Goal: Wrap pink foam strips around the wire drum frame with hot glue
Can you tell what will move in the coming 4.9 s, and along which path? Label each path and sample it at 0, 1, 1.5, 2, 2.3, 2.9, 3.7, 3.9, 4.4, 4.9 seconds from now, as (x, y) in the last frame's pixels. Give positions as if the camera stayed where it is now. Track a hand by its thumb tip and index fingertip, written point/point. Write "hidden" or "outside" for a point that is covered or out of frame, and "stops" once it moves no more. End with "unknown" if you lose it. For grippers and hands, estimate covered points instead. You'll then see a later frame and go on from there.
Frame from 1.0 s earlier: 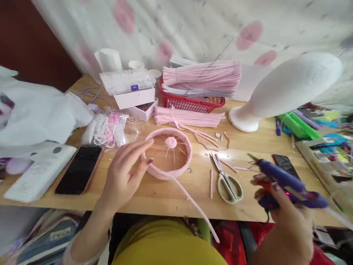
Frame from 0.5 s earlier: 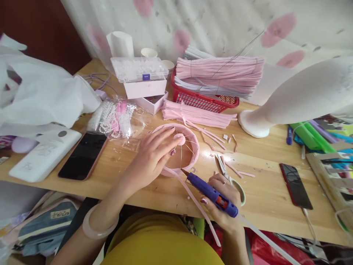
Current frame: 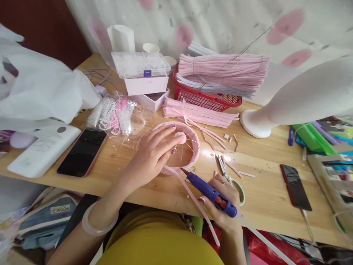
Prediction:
blue hot glue gun: (212, 194) (208, 189) (234, 187) (251, 186) stops
pink wrapped wire drum frame: (176, 149) (176, 148) (177, 151) (176, 151) (176, 153) (173, 155) (171, 156) (169, 160) (170, 157) (173, 157)
long pink foam strip: (197, 205) (197, 205) (197, 205) (197, 205) (197, 205) (173, 181) (190, 173) (189, 174) (188, 173) (185, 172)
left hand: (167, 148)/(184, 138) (168, 148)/(183, 139) (169, 146)/(188, 146) (169, 143)/(189, 143) (171, 143)/(190, 144) (173, 142)/(189, 144) (172, 140)/(185, 140) (143, 150)/(153, 146) (149, 175)/(159, 162) (154, 176)/(167, 166)
right hand: (200, 195)/(208, 198) (199, 193)/(202, 191) unknown

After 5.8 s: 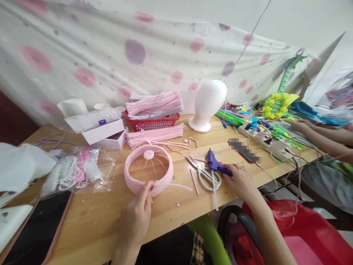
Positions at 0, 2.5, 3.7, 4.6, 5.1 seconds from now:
blue hot glue gun: (215, 163) (224, 150) stops
pale-handled scissors: (205, 174) (216, 176) (196, 202) (191, 199) (189, 200)
long pink foam strip: (174, 185) (182, 168) (183, 165) (182, 162) (182, 161)
left hand: (146, 193)/(152, 183) (163, 179)/(168, 174) stops
right hand: (225, 173)/(222, 167) (214, 179)/(218, 180) (193, 208)/(195, 204) (183, 202)/(191, 205) (180, 201)/(189, 209)

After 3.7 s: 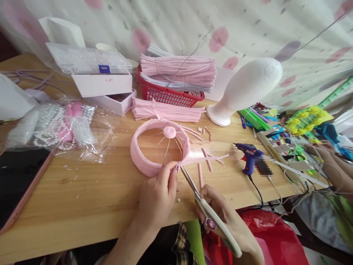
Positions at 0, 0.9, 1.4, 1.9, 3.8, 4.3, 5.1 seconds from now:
blue hot glue gun: (250, 155) (250, 155) (250, 155) (250, 155) (250, 155) (252, 155) (230, 213)
pale-handled scissors: (205, 208) (201, 205) (198, 204) (197, 205) (226, 173) stops
left hand: (173, 169)/(177, 165) (172, 168)/(176, 166) (171, 170)/(175, 166) (171, 169)/(175, 166) (169, 170)/(172, 166) (166, 173)/(168, 168) (168, 172)/(169, 170)
right hand: (207, 222)/(201, 208) (193, 208)/(196, 207) (187, 204)/(192, 210) (188, 206)/(193, 211) (234, 172)/(237, 181) (246, 158)/(247, 163) (204, 211)/(205, 212)

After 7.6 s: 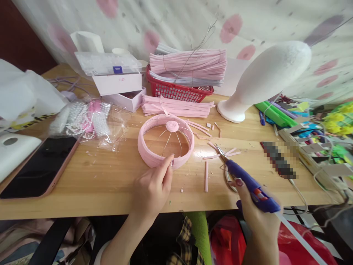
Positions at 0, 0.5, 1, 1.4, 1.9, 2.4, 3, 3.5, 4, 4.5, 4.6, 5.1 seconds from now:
blue hot glue gun: (251, 188) (276, 167) (257, 183) stops
pink wrapped wire drum frame: (166, 142) (166, 143) (163, 141) (159, 142) (161, 143) (161, 143) (158, 143) (161, 143) (160, 144) (158, 144) (164, 143) (164, 142)
left hand: (168, 165)/(171, 156) (167, 170)/(172, 158) (166, 171)/(173, 154) (164, 175)/(172, 162) (167, 176)/(174, 161) (170, 177)/(179, 156) (168, 178)/(178, 156) (169, 177)/(177, 162) (169, 176)/(176, 162) (167, 178)/(177, 155) stops
right hand: (235, 179)/(234, 184) (264, 164)/(267, 171) unknown

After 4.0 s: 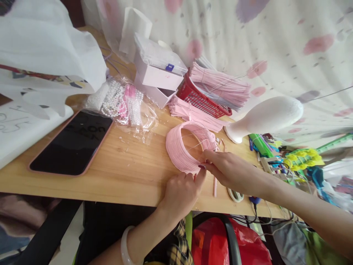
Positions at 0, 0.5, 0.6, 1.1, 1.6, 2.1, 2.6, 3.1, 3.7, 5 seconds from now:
pink wrapped wire drum frame: (191, 148) (191, 148) (191, 148) (191, 147) (193, 148) (193, 148) (192, 147) (194, 148) (203, 150) (203, 149)
left hand: (191, 179)/(200, 168) (188, 180)/(204, 162) (187, 180)/(204, 161) (188, 180)/(203, 163) (189, 177)/(202, 162) (188, 176)/(200, 161) (188, 177)/(200, 161) (189, 176)/(203, 161) (202, 181)/(200, 178) (194, 166)/(203, 161)
right hand: (204, 161)/(208, 169) (210, 154)/(212, 160) (216, 148)/(217, 155) (227, 148)/(233, 152) (266, 148)/(262, 171) (221, 161)/(215, 160) (227, 143)/(218, 153) (260, 136)/(260, 148) (242, 154)/(238, 144) (230, 179)/(225, 176)

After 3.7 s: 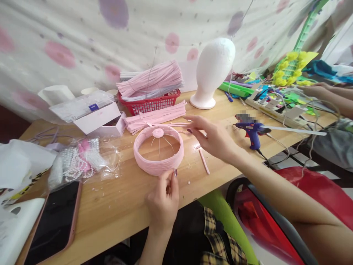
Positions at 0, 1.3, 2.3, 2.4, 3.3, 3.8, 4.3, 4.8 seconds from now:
tiny pink strip scrap: hidden (197, 118) (195, 118) (195, 118) (187, 152) (182, 158) (179, 159) (178, 155)
left hand: (174, 175)/(172, 174) (163, 167)/(165, 158) (161, 171)/(164, 160) (160, 171)/(164, 160) (167, 173)/(168, 159) (170, 173)/(170, 157) stops
right hand: (188, 129)/(182, 122) (211, 149)/(207, 149) (193, 120)/(195, 117) (192, 120)/(194, 116) (196, 153)/(189, 153) (187, 163)/(190, 169) (183, 165)/(187, 171) (181, 162)/(185, 165)

